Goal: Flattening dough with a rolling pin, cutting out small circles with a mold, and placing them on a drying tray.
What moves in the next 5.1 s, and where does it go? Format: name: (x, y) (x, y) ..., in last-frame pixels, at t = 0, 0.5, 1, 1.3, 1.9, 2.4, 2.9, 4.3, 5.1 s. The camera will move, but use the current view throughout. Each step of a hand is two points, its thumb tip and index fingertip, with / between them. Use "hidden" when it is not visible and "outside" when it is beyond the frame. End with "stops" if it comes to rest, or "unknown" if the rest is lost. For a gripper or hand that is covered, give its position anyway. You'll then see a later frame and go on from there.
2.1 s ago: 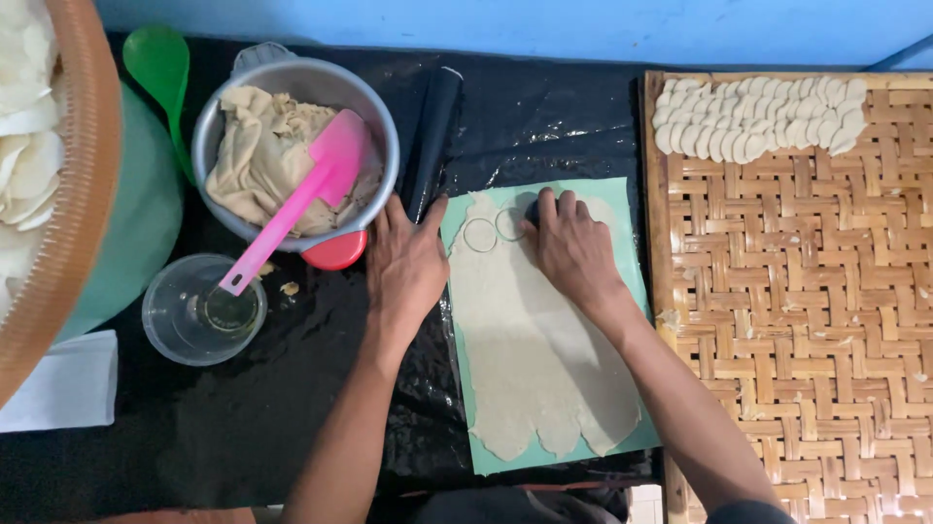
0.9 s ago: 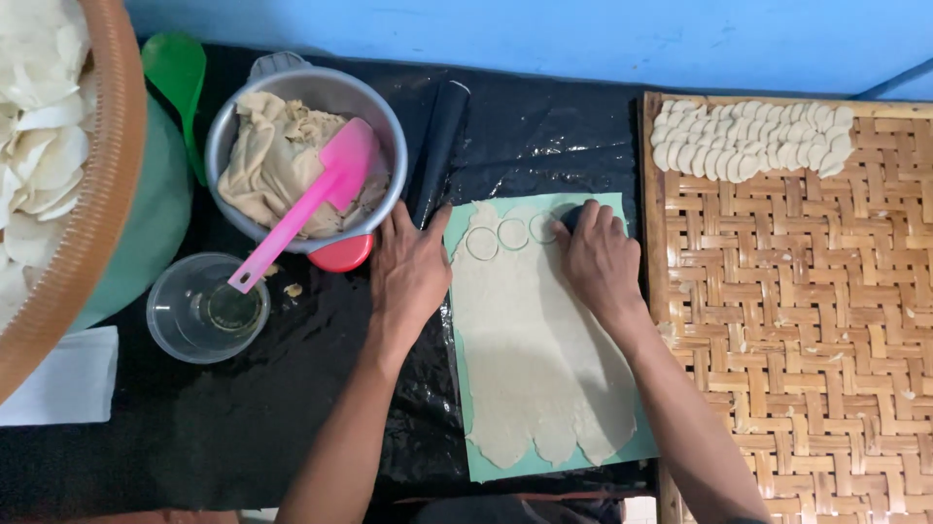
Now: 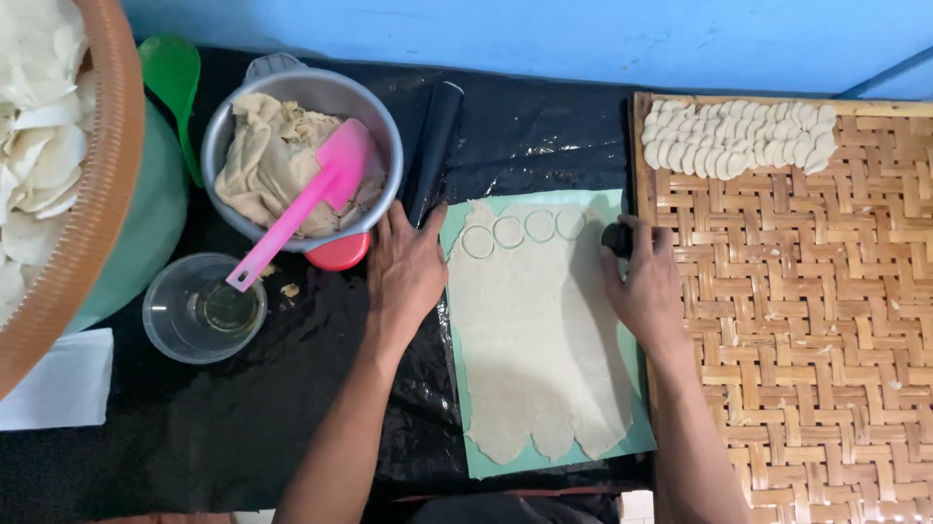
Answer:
small black round dough cutter: (618, 239) (594, 231) (601, 231) (604, 232) (561, 247) (461, 268) (461, 265) (493, 264) (493, 265)
right hand: (606, 251)/(627, 217) (586, 245)/(604, 207) (590, 242)/(610, 215) (586, 240)/(613, 218) (553, 264)/(581, 227) (459, 290)/(466, 250) (458, 290)/(464, 248) (489, 283)/(499, 244) (492, 287)/(495, 249)

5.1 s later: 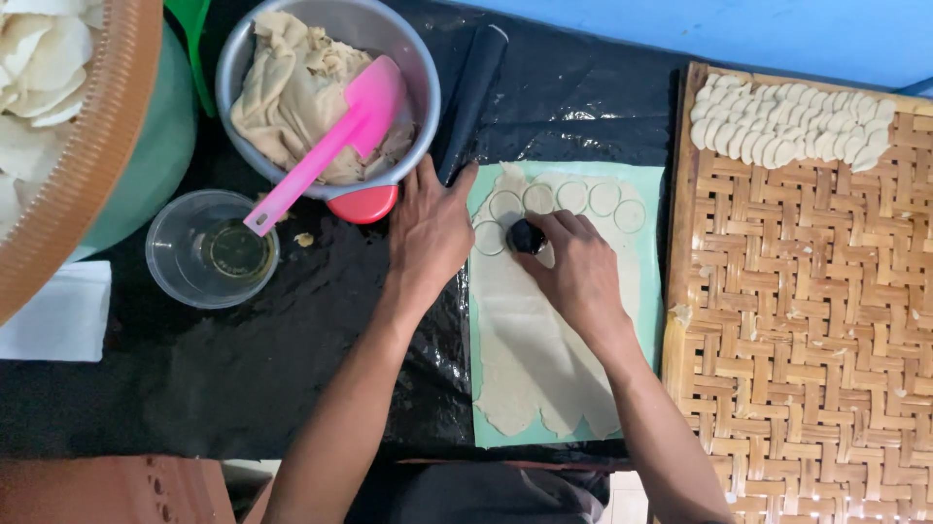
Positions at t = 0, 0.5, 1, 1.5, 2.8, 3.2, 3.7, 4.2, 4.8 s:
small black round dough cutter: (526, 236) (567, 234) (562, 231) (560, 231) (599, 241) (602, 241) (599, 238) (598, 238) (644, 252)
left hand: (456, 211)/(470, 162) (456, 207)/(472, 160) (458, 206)/(474, 161) (459, 204)/(474, 160) outside (515, 201)/(515, 165) (482, 196)/(479, 173) (466, 202)/(479, 171) (465, 202)/(480, 172)
right hand: (521, 259)/(530, 219) (561, 257)/(581, 210) (549, 251)/(574, 220) (546, 246)/(574, 222) (585, 256)/(613, 225) (587, 258)/(616, 220) (586, 255)/(612, 217) (587, 254)/(610, 221) (630, 271)/(664, 234)

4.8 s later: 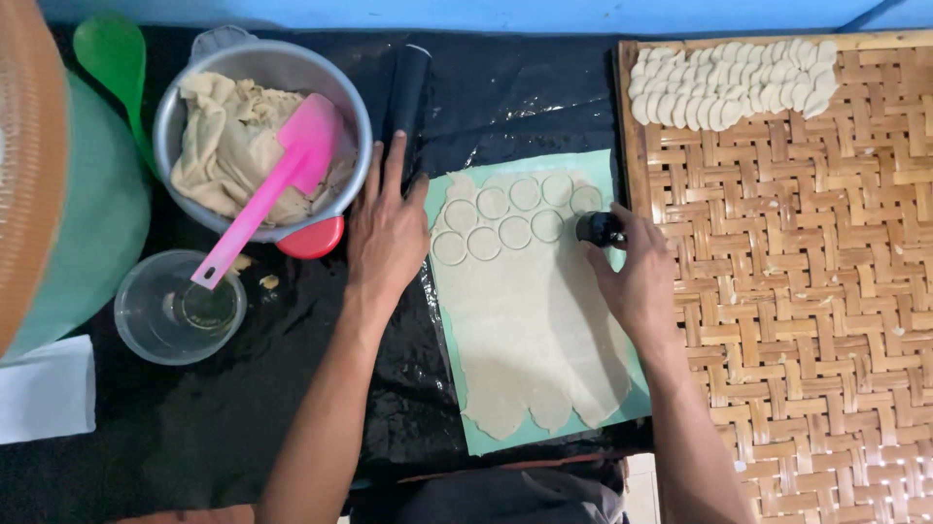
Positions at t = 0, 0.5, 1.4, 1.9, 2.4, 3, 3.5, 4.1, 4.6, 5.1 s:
small black round dough cutter: (598, 229) (583, 233) (616, 235) (447, 287) (446, 285) (487, 279) (484, 283) (480, 283) (528, 267) (515, 277)
right hand: (589, 250)/(613, 208) (571, 247)/(595, 215) (604, 242)/(634, 223) (442, 308)/(447, 262) (435, 306)/(455, 273) (480, 298)/(494, 255) (473, 301)/(493, 265) (475, 299)/(485, 262) (517, 282)/(535, 243) (512, 296)/(518, 252)

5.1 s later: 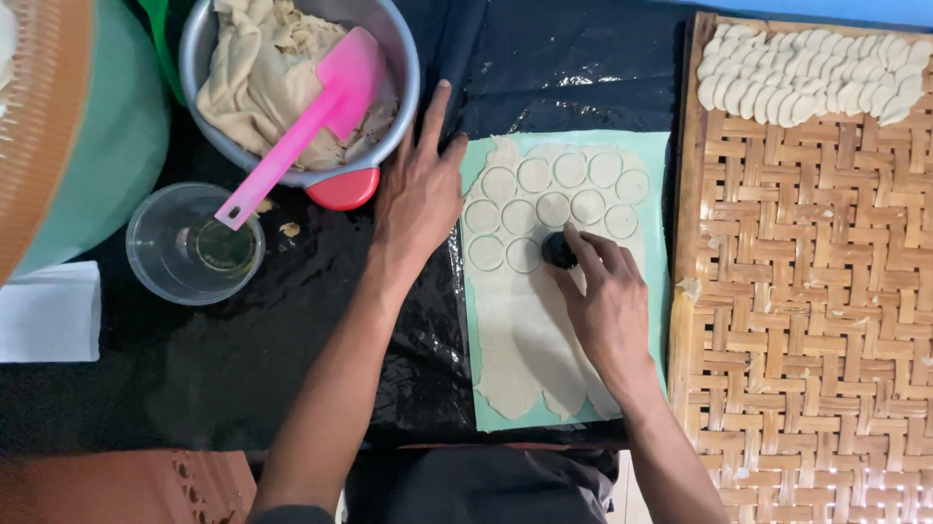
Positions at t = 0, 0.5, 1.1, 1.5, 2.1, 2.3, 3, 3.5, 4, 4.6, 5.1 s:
small black round dough cutter: (560, 250) (561, 249) (561, 244) (610, 254) (602, 249) (601, 248) (651, 262) (636, 259) (635, 257) (638, 264) (605, 256)
left hand: (450, 172)/(462, 138) (450, 171)/(465, 138) (450, 170)/(464, 138) (450, 174)/(465, 140) (451, 171)/(464, 141) (451, 172)/(466, 140) (452, 171)/(466, 140) (452, 171)/(465, 140) (449, 172)/(464, 140) (520, 290)/(519, 258) (507, 454)/(486, 424)
right hand: (553, 270)/(568, 224) (552, 266)/(574, 231) (550, 260)/(572, 221) (597, 269)/(630, 232) (587, 265)/(613, 230) (585, 266)/(612, 230) (635, 278)/(669, 243) (619, 275)/(652, 245) (615, 269)/(650, 251) (623, 282)/(663, 245) (596, 278)/(618, 231)

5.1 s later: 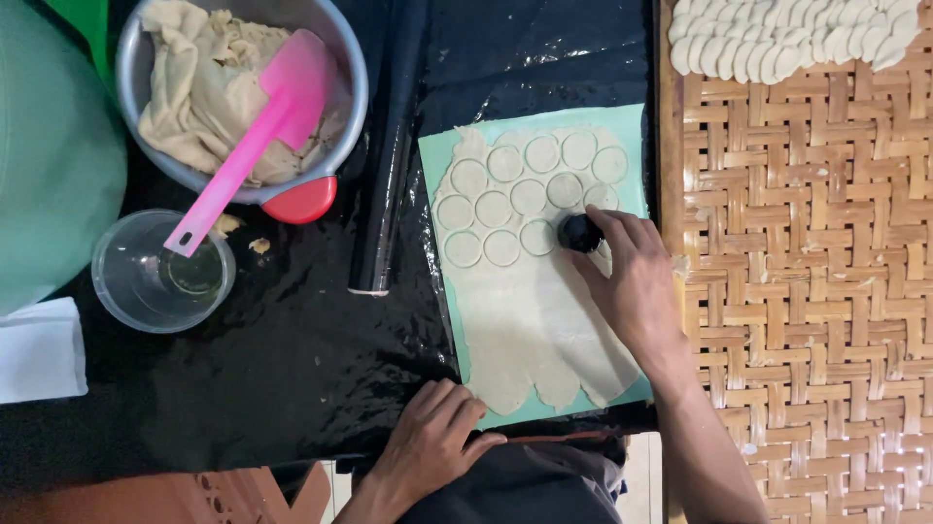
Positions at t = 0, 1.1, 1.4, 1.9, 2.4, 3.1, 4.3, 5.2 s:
small black round dough cutter: (579, 233) (629, 225) (579, 231) (464, 209) (463, 210) (517, 205) (501, 211) (544, 200)
green mat with flattened dough sheet: (547, 266) (545, 246) (543, 212) (542, 192) stops
left hand: (500, 441)/(476, 414) (492, 405)/(463, 397) (488, 368)/(431, 351) (487, 357)/(434, 354) (485, 358)/(435, 358) (487, 349)/(434, 353) (488, 343)/(436, 348) (487, 344)/(438, 344)
right hand: (573, 257)/(588, 206) (616, 241)/(651, 210) (569, 251)/(603, 211) (465, 233)/(468, 179) (455, 234)/(472, 196) (503, 226)/(537, 185) (493, 235)/(506, 191) (540, 226)/(552, 174)

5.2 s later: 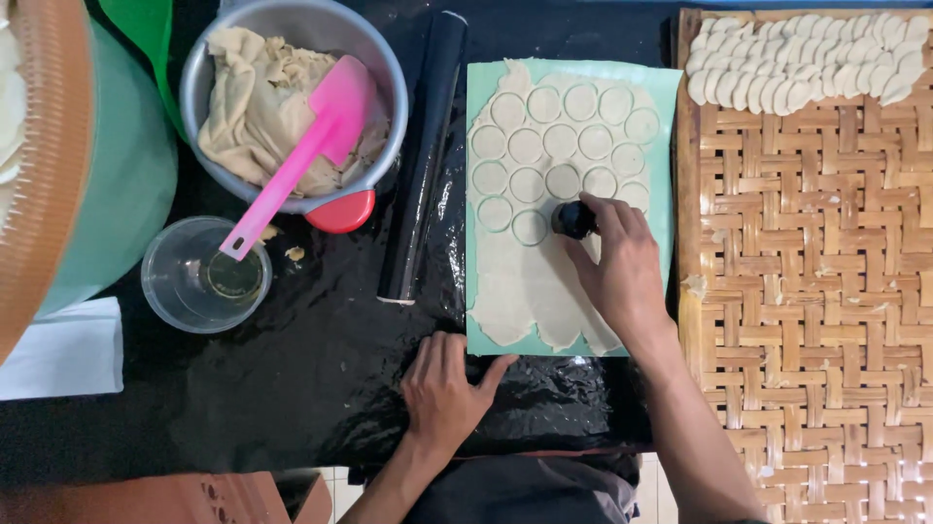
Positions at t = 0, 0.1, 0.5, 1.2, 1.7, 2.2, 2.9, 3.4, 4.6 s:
small black round dough cutter: (573, 220) (569, 215) (564, 215) (608, 198) (607, 218) (607, 218) (674, 216) (642, 235) (560, 245)
right hand: (568, 244)/(582, 195) (563, 239)/(578, 189) (559, 237)/(571, 196) (591, 216)/(624, 177) (597, 237)/(617, 194) (592, 239)/(616, 201) (655, 230)/(696, 199) (623, 254)/(654, 220) (548, 264)/(576, 222)

